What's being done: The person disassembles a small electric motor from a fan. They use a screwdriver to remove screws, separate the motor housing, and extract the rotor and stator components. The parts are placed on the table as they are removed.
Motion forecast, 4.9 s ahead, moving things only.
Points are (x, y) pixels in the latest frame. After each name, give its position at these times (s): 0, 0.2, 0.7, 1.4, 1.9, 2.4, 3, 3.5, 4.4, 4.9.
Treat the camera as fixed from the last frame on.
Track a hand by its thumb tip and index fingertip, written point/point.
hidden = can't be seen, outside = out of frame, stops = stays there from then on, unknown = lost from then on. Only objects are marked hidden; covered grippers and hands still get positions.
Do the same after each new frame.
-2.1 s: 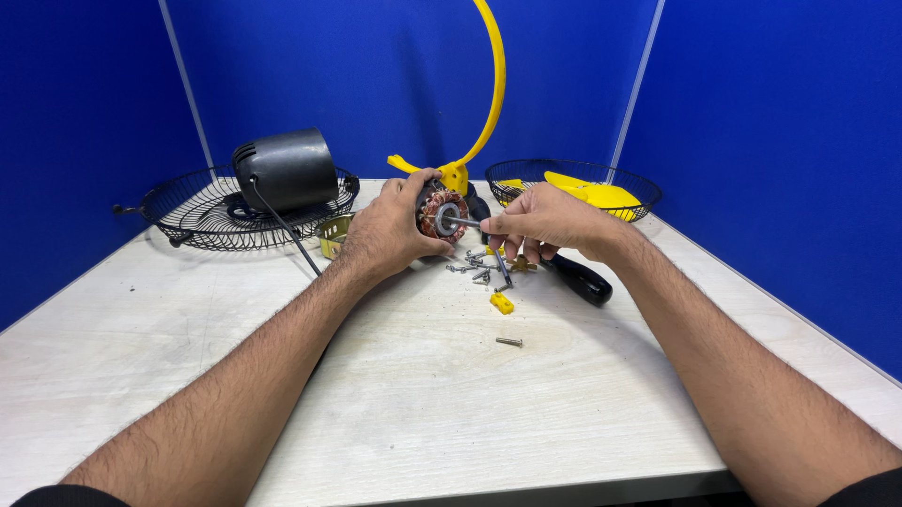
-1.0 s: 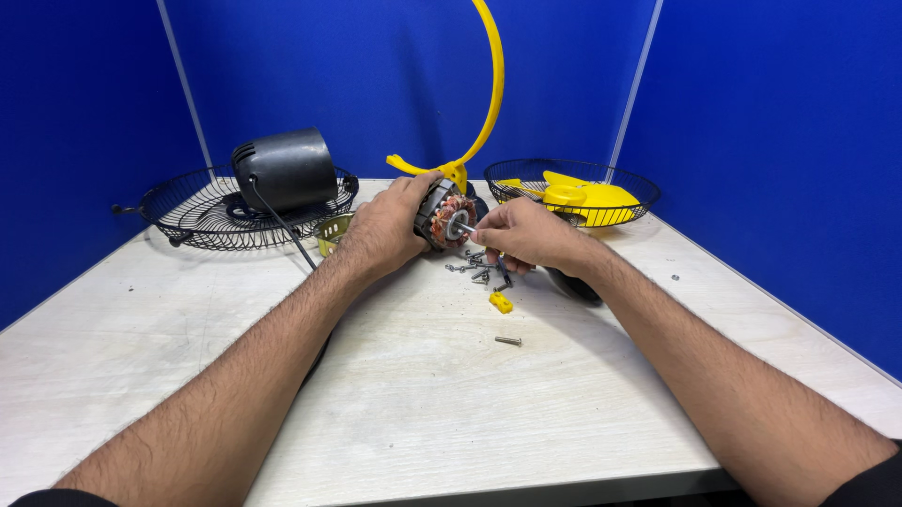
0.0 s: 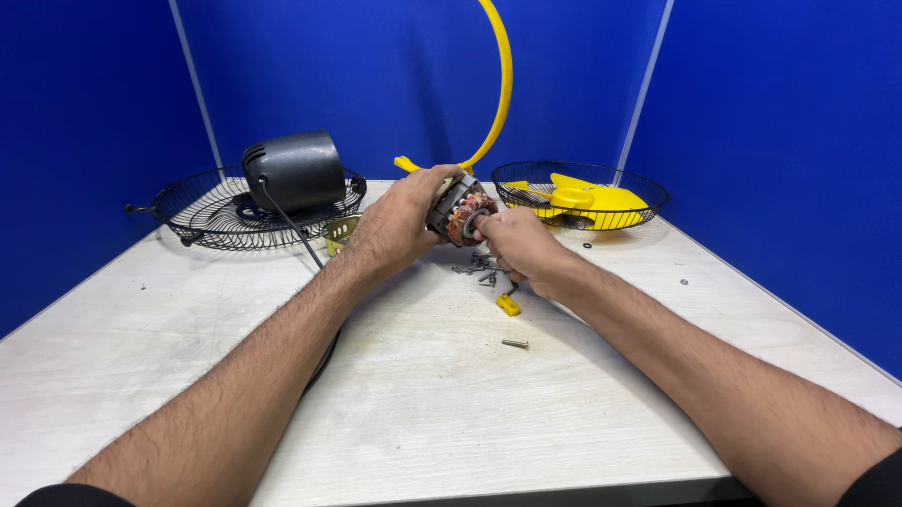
stator with copper windings: (461, 211) (464, 209) (461, 217) (465, 218) (458, 228) (463, 223) (469, 218) (484, 207) (469, 216) (484, 216)
silver rotor with shaft: (475, 223) (479, 223) (479, 226) (479, 227) (474, 232) (480, 232) (492, 226) (503, 220) (491, 230) (507, 229)
brass motor housing with gray bracket: (443, 194) (437, 193) (430, 202) (435, 206) (430, 220) (439, 213) (447, 209) (463, 185) (439, 188) (433, 192)
left hand: (453, 238)/(456, 173) (462, 239)/(455, 172) (455, 246)/(453, 179) (454, 245)/(464, 180) (449, 274)/(456, 190) (448, 265)/(453, 183) (458, 258)/(456, 170) (473, 214)/(421, 127) (453, 181)/(449, 182) (456, 207)/(399, 165)
right hand: (480, 221)/(480, 241) (485, 219)/(484, 227) (483, 221)/(477, 245) (480, 222)/(481, 245) (478, 234)/(486, 252) (489, 239)/(507, 220) (460, 256)/(484, 214) (484, 204)/(487, 220) (480, 186)/(473, 215) (486, 195)/(495, 220)

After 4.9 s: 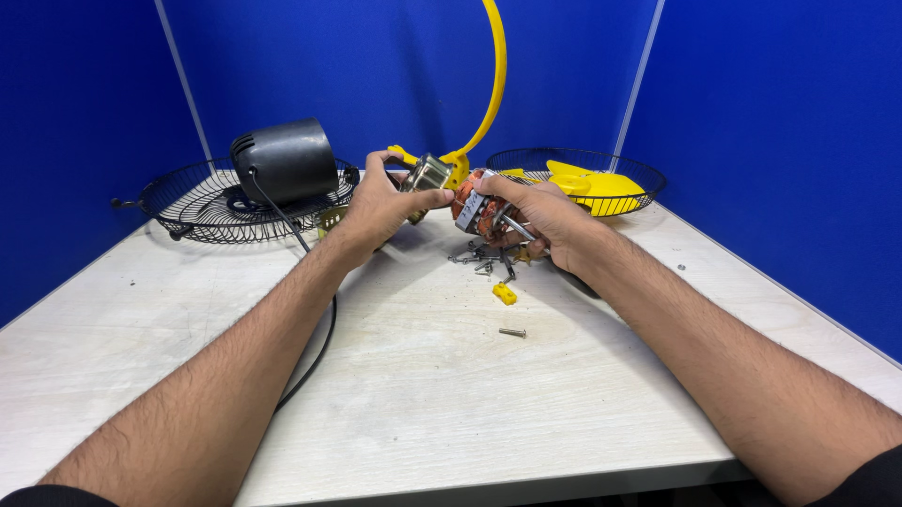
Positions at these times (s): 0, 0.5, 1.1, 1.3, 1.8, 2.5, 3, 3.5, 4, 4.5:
stator with copper windings: (478, 206) (483, 207) (479, 200) (455, 214) (454, 209) (427, 202) (422, 204) (419, 204) (422, 209) (437, 192)
silver rotor with shaft: (502, 218) (507, 218) (497, 215) (476, 223) (478, 229) (445, 212) (439, 211) (435, 213) (438, 217) (456, 205)
brass motor housing with gray bracket: (424, 180) (432, 206) (423, 234) stops
left hand: (449, 198)/(390, 156) (453, 244)/(417, 173) (448, 155)/(429, 147) (463, 162)/(459, 190) (464, 159)/(460, 193) (432, 148)/(433, 186) (429, 150)/(427, 186) (431, 146)/(427, 180) (433, 154)/(423, 185) (455, 209)/(441, 174)
right hand: (480, 184)/(489, 210) (485, 188)/(493, 213) (485, 172)/(482, 198) (468, 188)/(466, 210) (451, 235)/(459, 226) (448, 216)/(455, 242) (439, 216)/(452, 247) (439, 204)/(442, 231) (439, 217)/(443, 244) (461, 209)/(462, 223)

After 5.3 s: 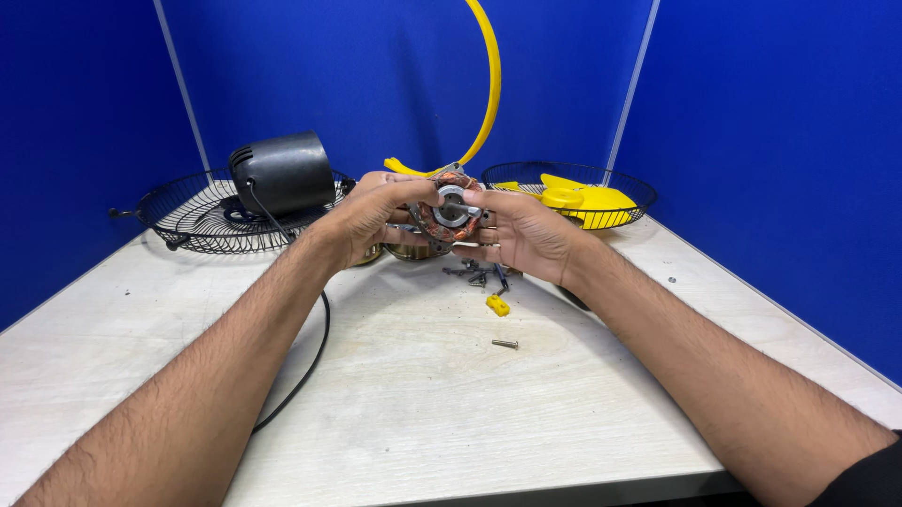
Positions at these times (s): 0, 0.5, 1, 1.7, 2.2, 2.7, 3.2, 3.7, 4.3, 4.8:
stator with copper windings: (448, 207) (451, 207) (459, 211) (455, 212) (453, 208) (466, 192) (472, 191) (511, 168) (463, 214) (392, 262)
silver rotor with shaft: (451, 206) (452, 205) (460, 211) (458, 210) (455, 202) (464, 188) (450, 208) (436, 201) (398, 172) (384, 160)
brass star-shaped washer: hidden hidden hidden hidden hidden hidden hidden (422, 207) (390, 179) (383, 170)
left hand: (437, 199)/(441, 201) (441, 196)/(440, 200) (455, 199)/(454, 208) (449, 192)/(451, 202) (437, 178)/(436, 202) (451, 226)/(453, 210) (451, 228)/(450, 224) (424, 220)/(425, 218) (392, 185)/(398, 195) (390, 173)/(395, 181)
right hand: (462, 193)/(450, 203) (472, 192)/(459, 209) (461, 205)/(457, 216) (463, 214)/(459, 209) (434, 234)/(459, 186) (474, 180)/(472, 197) (482, 170)/(477, 203) (521, 152)/(513, 183) (457, 208)/(457, 217) (379, 269)/(408, 252)

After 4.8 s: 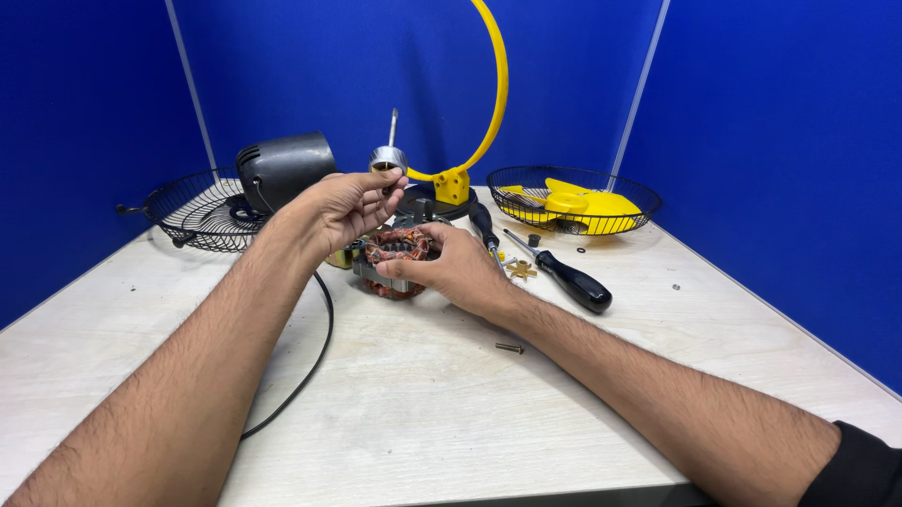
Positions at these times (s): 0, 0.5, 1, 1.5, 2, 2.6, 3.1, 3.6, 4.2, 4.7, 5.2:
silver rotor with shaft: (389, 162) (410, 166) (446, 178) (437, 199) stops
brass star-shaped washer: (388, 172) (410, 179) (425, 186) (440, 193) (456, 200) stops
left hand: (395, 175)/(399, 183) (424, 185)/(425, 194) (457, 219)/(451, 203) (455, 187)/(443, 209) (448, 181)/(436, 207) (444, 185)/(432, 209) (444, 180)/(431, 208) (441, 179)/(429, 205) stops
right hand: (383, 271)/(412, 253) (441, 195)/(459, 178) (452, 185)/(443, 184) (456, 197)/(454, 189) (448, 211)/(466, 188) (449, 210)/(463, 193) (471, 189)/(460, 214) (472, 194)/(463, 225) (468, 189)/(470, 212) (456, 194)/(456, 207) (456, 200)/(460, 200)

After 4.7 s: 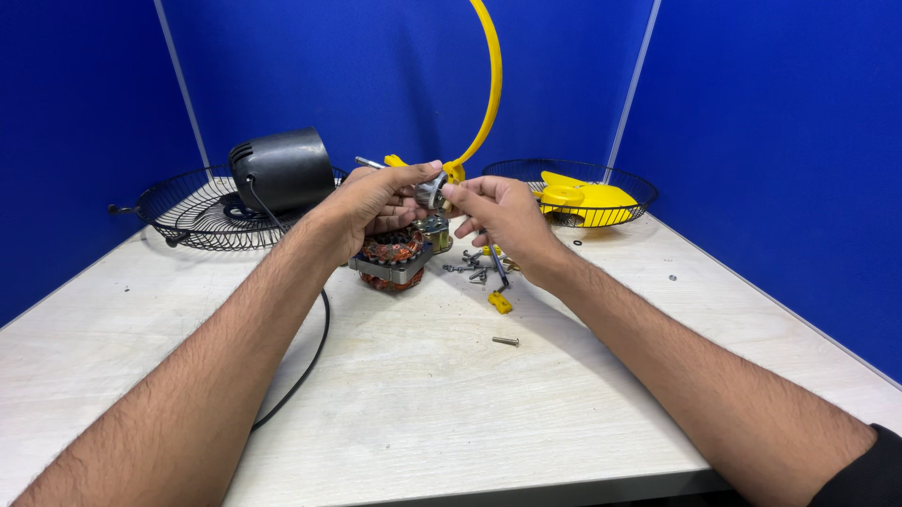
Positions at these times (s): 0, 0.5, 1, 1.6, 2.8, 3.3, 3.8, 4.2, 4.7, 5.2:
stator with copper windings: (390, 259) (390, 259) (390, 259) (390, 259) (390, 259) (390, 259) (390, 259) (392, 261) (392, 259) (422, 254)
silver rotor with shaft: (428, 190) (429, 191) (428, 189) (428, 188) (437, 192) (499, 201) (551, 223) (565, 240) (568, 241) hidden
brass star-shaped washer: (445, 196) (446, 195) (448, 189) (466, 203) (464, 263) stops
left hand: (432, 168)/(421, 198) (432, 169)/(422, 199) (430, 168)/(422, 198) (432, 169)/(422, 198) (456, 187)/(433, 210) (415, 188)/(415, 190) (411, 219)/(404, 218) (392, 233)/(391, 223) (396, 242)/(383, 231) (422, 234)/(412, 224)
right hand: (450, 189)/(450, 202) (450, 195)/(455, 196) (447, 196)/(454, 188) (467, 181)/(462, 203) (436, 216)/(442, 192) (490, 223)/(502, 191) (541, 240)/(555, 214) (559, 256)/(569, 244) (556, 230)/(581, 226) (456, 216)/(469, 235)

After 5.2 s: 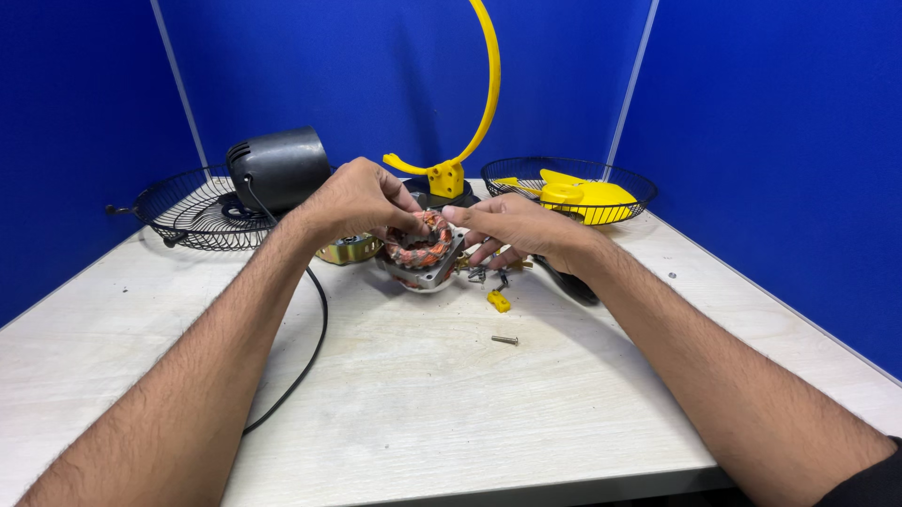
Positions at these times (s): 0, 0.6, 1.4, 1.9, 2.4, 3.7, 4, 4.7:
stator with copper windings: (421, 252) (496, 219) (631, 204) (615, 232) (588, 245) (596, 261) stops
brass motor housing with gray bracket: (426, 231) (426, 231) (426, 235) (429, 234) (435, 222) (479, 203) (486, 201) (605, 203)
left hand: (421, 233)/(411, 222) (413, 186)/(413, 180) (431, 246)/(411, 222) (433, 248)/(411, 221) (437, 234)/(418, 212) (467, 240)/(458, 206) (453, 231)/(454, 173) (379, 271)/(373, 239)
right hand: (455, 215)/(469, 233) (508, 188)/(510, 206) (645, 165)/(649, 195) (622, 193)/(628, 223) (584, 215)/(594, 226) (502, 182)/(503, 198) (510, 177)/(508, 192) (632, 181)/(629, 196)

